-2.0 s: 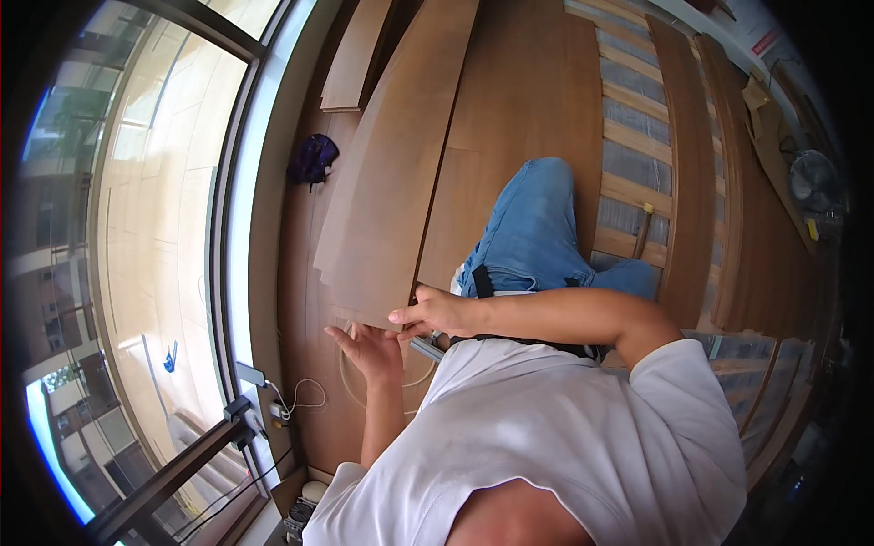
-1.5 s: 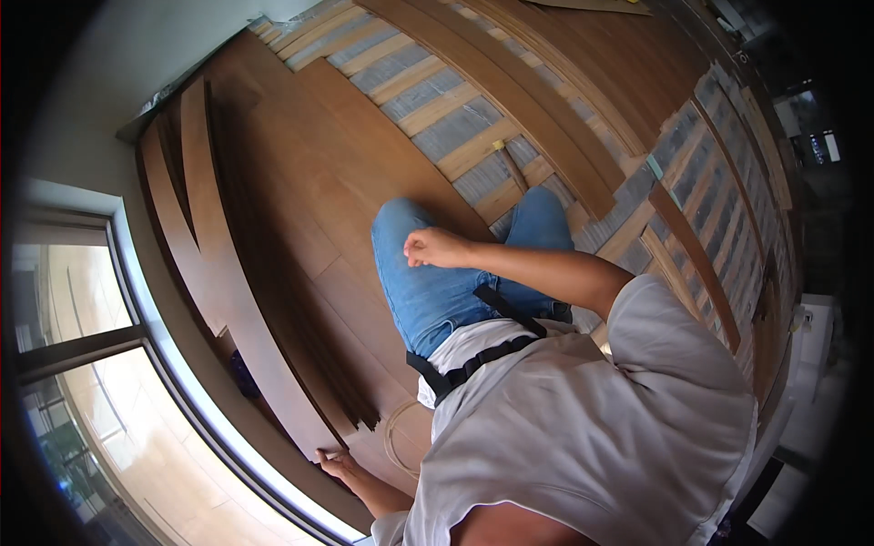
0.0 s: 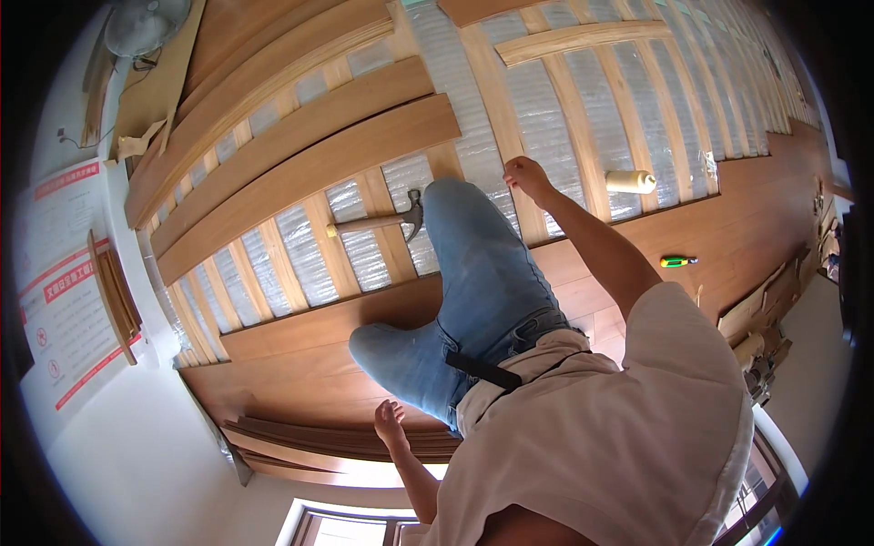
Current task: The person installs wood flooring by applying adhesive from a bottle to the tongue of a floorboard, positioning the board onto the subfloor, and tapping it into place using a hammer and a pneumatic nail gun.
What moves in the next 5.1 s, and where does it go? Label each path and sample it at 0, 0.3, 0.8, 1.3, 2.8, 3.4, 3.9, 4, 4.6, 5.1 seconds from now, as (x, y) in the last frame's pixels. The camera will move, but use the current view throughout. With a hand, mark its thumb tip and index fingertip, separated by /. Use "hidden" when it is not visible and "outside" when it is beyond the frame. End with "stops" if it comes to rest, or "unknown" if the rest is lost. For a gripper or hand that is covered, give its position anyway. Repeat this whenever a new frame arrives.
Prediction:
long brown floorboards, thin bundle: (300, 177) (300, 177) (275, 190) (243, 169) (271, 193) (246, 258) (250, 362) (268, 387) (311, 435) (355, 443)
left hand: (388, 404)/(389, 400) (420, 417)/(425, 414) (410, 401)/(415, 400) (394, 392)/(402, 394) (383, 384)/(388, 385) (234, 263)/(240, 247) (295, 329)/(299, 316) (302, 356)/(303, 342) (293, 442)/(289, 429) (361, 468)/(351, 452)
right hand: (507, 168)/(505, 171) (458, 114)/(464, 119) (458, 101)/(463, 109) (435, 31)/(445, 43) (457, 97)/(459, 102) (474, 172)/(466, 177) (613, 206)/(593, 200) (607, 210)/(587, 201) (479, 378)/(467, 336) (486, 477)/(467, 442)

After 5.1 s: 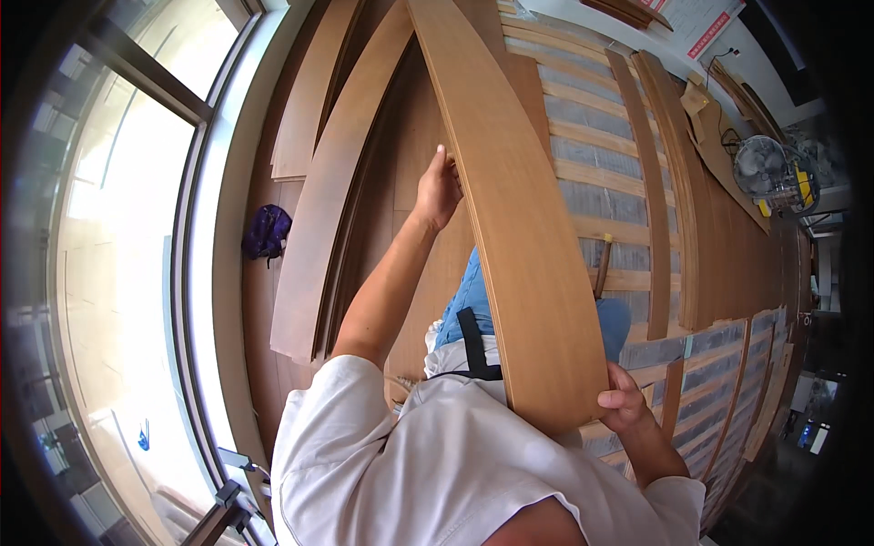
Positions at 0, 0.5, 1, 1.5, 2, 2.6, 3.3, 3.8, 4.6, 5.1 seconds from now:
long brown floorboards, thin bundle: (505, 177) (368, 227) (317, 171) (338, 129) (358, 107) stops
long brown floorboard: (651, 177) (651, 177) (651, 177) (651, 177) (651, 177) (655, 213) (644, 238) (649, 238) (643, 217) (668, 229)
left hand: (436, 148)/(466, 151) (336, 411)/(349, 380) (276, 354)/(284, 356) (293, 314)/(304, 327) (429, 271)/(425, 275) (451, 268)/(448, 271) (586, 210)/(580, 212) (600, 212)/(598, 217) (643, 215)/(641, 216) (652, 239)/(651, 236)
right hand: (609, 389)/(578, 354) (402, 411)/(382, 397) (424, 317)/(419, 315) (599, 298)/(595, 293) (613, 377)/(612, 372) (634, 343)/(633, 344) (640, 328)/(634, 334) (642, 335)/(626, 337) (628, 344)/(621, 344) (655, 386)/(642, 387)

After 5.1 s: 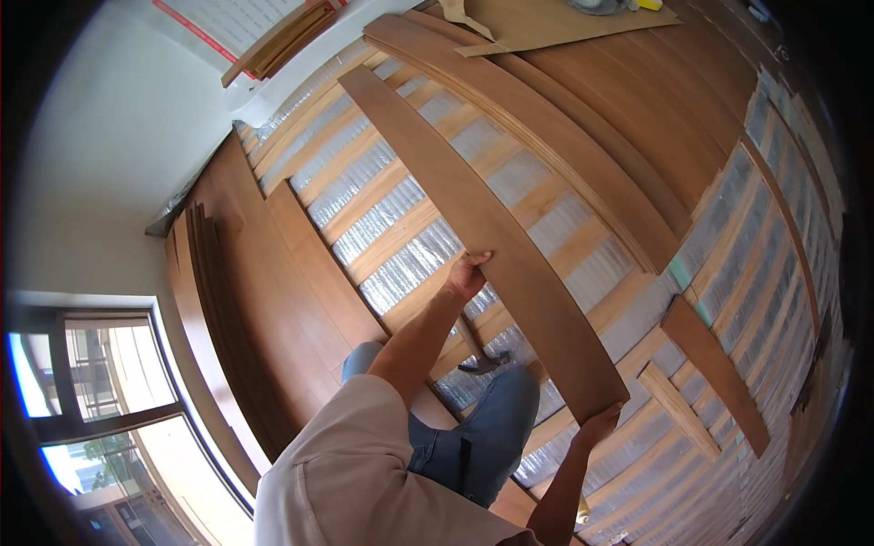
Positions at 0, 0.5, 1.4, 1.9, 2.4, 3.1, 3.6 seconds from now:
long brown floorboard: (489, 232) (384, 318) (310, 365) (291, 413) (284, 339) (274, 340) (251, 285)
left hand: (489, 253)/(496, 241) (398, 351)/(401, 337) (258, 387)/(273, 370) (324, 500)/(328, 484) (355, 469)/(360, 463) (360, 461)/(365, 463) (324, 387)/(327, 386)
right hand: (621, 405)/(617, 400) (564, 483)/(590, 461) (337, 518)/(340, 488) (315, 492)/(323, 484) (464, 378)/(464, 373) (477, 408)/(479, 400) (554, 393)/(548, 389)

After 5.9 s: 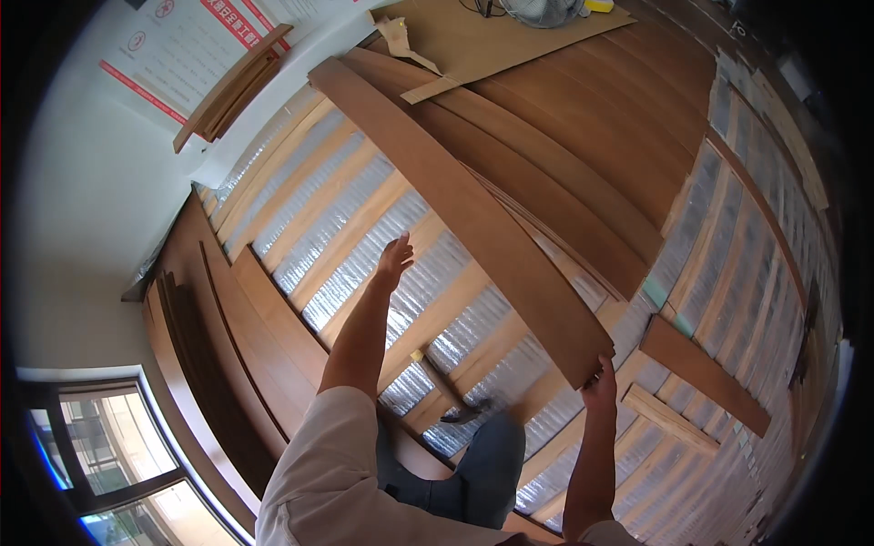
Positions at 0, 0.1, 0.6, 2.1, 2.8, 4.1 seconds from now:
long brown floorboard: (471, 218) (451, 233) (435, 303) (338, 373) (302, 430) (227, 345)
left hand: (403, 235)/(406, 240) (394, 203)/(404, 210) (402, 270)/(415, 262) (266, 379)/(276, 370) (318, 538)/(331, 523) (339, 508)/(343, 511)
right hand: (602, 356)/(593, 356) (580, 387)/(570, 379) (586, 483)/(578, 474) outside/(466, 524) outside (521, 452)/(520, 449)

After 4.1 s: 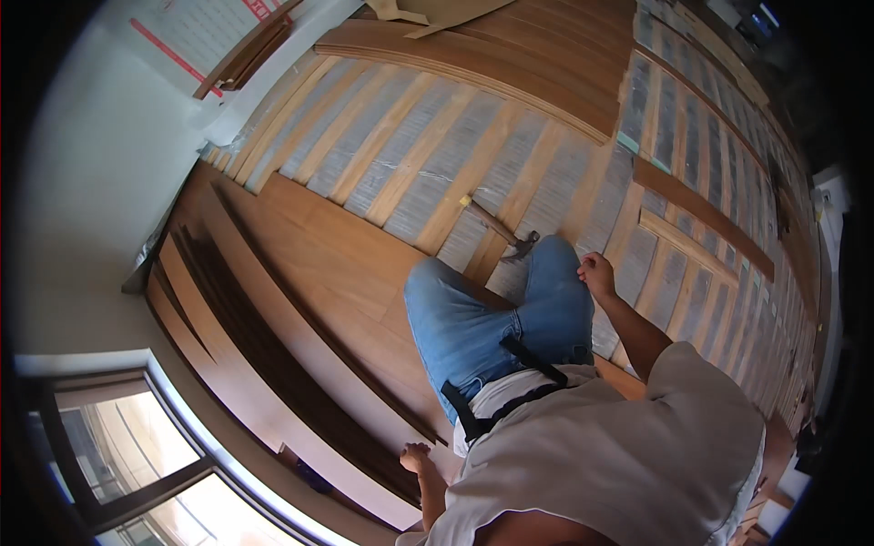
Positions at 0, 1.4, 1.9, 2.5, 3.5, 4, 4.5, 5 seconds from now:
long brown floorboard: (471, 59) (550, 90) (531, 82) (489, 132) (614, 203) (622, 250) (620, 320) (562, 334)
left hand: (410, 442)/(416, 443) (418, 275)/(388, 260) (410, 240)/(393, 244) (461, 136)/(459, 134) (580, 233)/(583, 236) (468, 162)/(473, 137) (496, 222)/(491, 207) (528, 298)/(519, 292)
right hand: (583, 258)/(579, 259) (600, 122)/(603, 128) (595, 161)/(594, 167) (614, 238)/(608, 235) (648, 266)/(650, 253) (649, 279)/(652, 267) (645, 354)/(641, 341) (610, 385)/(601, 375)

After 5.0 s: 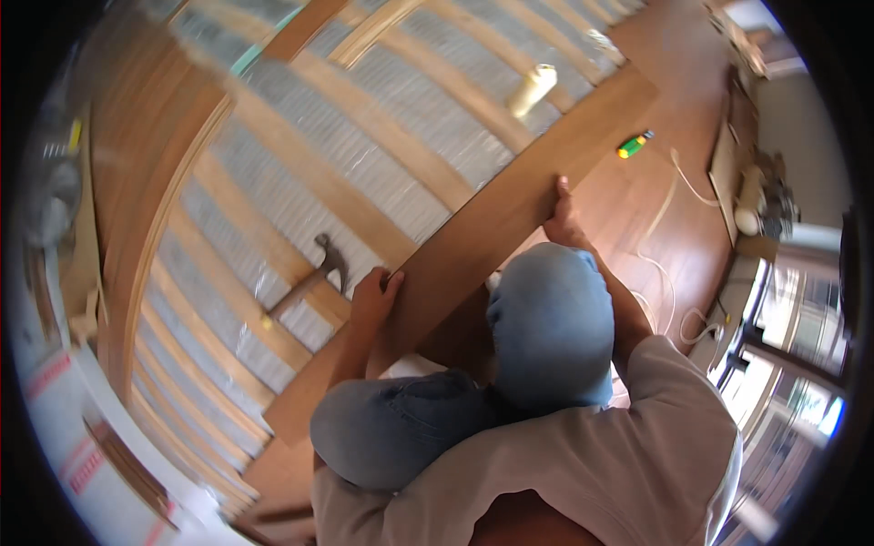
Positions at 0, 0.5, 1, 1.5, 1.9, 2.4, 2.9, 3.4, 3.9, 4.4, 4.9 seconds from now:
long brown floorboard: (471, 239) (466, 241) (477, 197) (483, 168) (471, 175) (467, 181) (433, 212) (469, 183) (466, 179) (435, 219) (423, 237)
cream glue squeeze bottle: (533, 89) (533, 89) (533, 89) (533, 89) (533, 89) (524, 50) (588, 132) (567, 172) (558, 167) (576, 161) (563, 153)
left hand: (407, 273)/(396, 275) (399, 354)/(365, 320) (373, 347)/(353, 331) (385, 316)/(365, 298) (322, 334)/(305, 331) (303, 363)/(295, 376) (295, 362)/(292, 373) (303, 355)/(291, 374) (300, 353)/(296, 367) (288, 363)/(301, 361) (294, 377)/(292, 374)
right hand: (566, 177)/(546, 179) (563, 161)/(550, 163) (545, 145)/(534, 152) (546, 118)/(540, 133) (539, 114)/(547, 120) (501, 73)/(522, 65) (601, 138)/(584, 134) (558, 187)/(548, 181) (556, 187)/(547, 180) (598, 169)/(584, 168) (596, 172)/(590, 161)

